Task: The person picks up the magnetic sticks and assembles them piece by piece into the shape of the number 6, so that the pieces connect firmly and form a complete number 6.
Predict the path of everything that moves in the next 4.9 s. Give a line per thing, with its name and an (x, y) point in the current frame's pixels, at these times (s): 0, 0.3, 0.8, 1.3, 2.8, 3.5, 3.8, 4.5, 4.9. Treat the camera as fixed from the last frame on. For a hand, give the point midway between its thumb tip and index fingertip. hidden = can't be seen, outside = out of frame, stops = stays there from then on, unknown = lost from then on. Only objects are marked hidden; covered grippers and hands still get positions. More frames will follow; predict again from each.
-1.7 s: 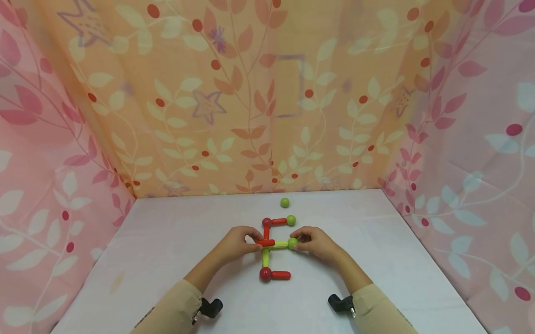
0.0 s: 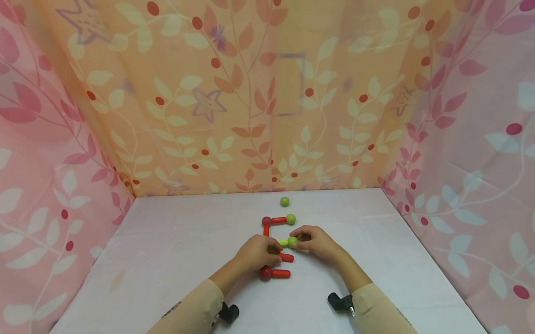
red magnetic stick: (285, 258) (285, 258) (285, 258) (285, 258) (285, 258) (286, 260) (290, 257) (301, 254) (301, 253)
left hand: (281, 259) (279, 252) (278, 245) stops
right hand: (292, 243) (292, 243) (292, 242) (292, 243) (283, 260) (285, 262) (289, 259) (300, 258) (300, 257)

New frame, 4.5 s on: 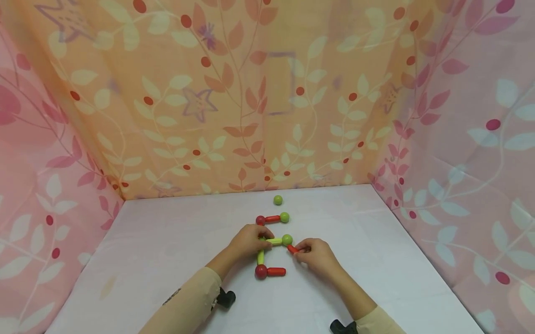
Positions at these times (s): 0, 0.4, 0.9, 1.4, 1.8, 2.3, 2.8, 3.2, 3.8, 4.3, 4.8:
left hand: (272, 244) (271, 245) (271, 245) (272, 245) (271, 244) (275, 268) (274, 276) stops
right hand: (295, 255) (295, 254) (291, 255) (289, 254) (290, 254) (290, 254) (289, 255) (288, 256) (290, 249) (281, 210) (277, 191)

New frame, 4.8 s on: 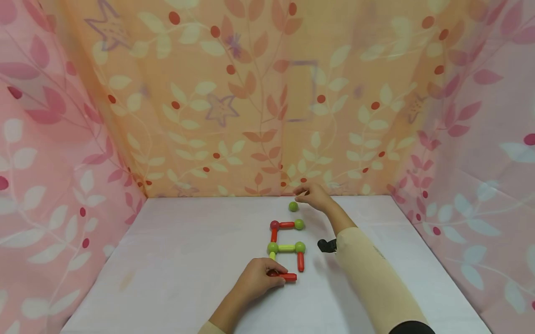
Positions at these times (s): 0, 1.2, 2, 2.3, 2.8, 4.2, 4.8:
green magnetic ball: (293, 207) (293, 206) (294, 206) (297, 214) (305, 234) (304, 276) (303, 276)
right hand: (293, 197) (292, 206) (293, 207) (296, 214) (305, 236) (304, 276) (304, 275)

